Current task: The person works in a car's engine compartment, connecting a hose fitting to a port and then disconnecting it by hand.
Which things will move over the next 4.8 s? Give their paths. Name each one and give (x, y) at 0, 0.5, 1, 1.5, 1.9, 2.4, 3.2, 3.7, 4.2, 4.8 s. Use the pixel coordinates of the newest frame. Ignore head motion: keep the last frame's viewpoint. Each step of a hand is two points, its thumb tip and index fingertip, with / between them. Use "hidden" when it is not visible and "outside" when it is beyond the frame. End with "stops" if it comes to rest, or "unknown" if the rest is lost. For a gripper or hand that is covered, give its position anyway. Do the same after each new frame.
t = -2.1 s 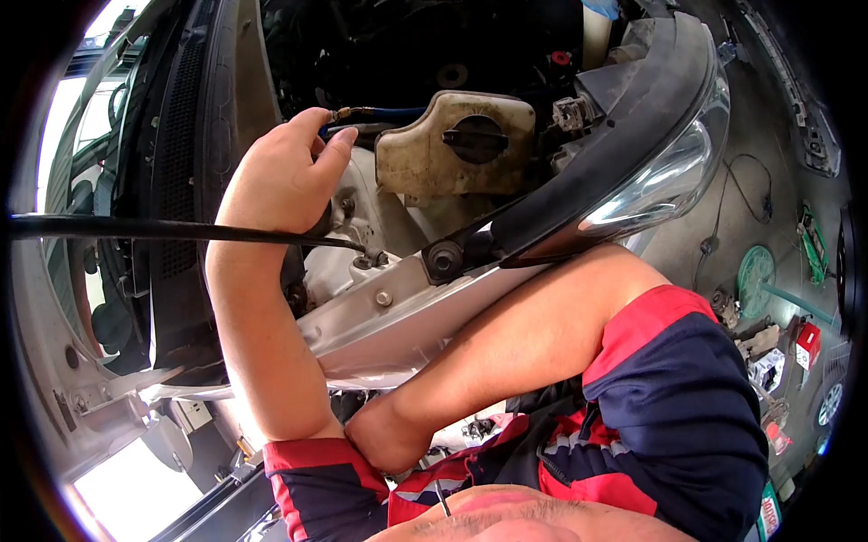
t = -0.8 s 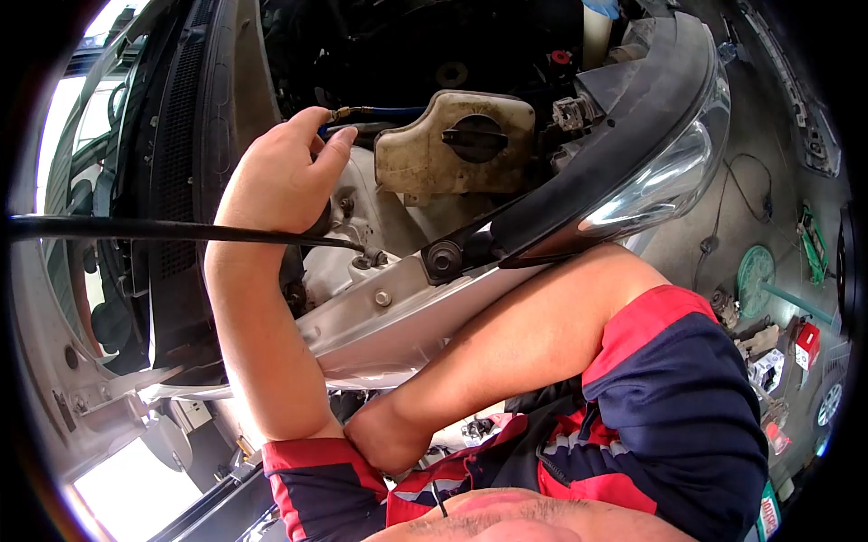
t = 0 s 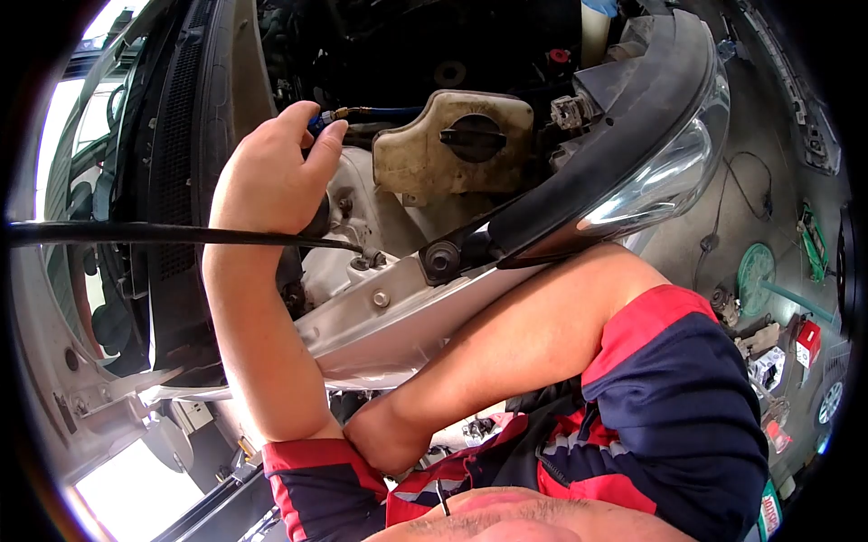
left hand: (339, 126)/(311, 114) (309, 96)/(274, 68) stops

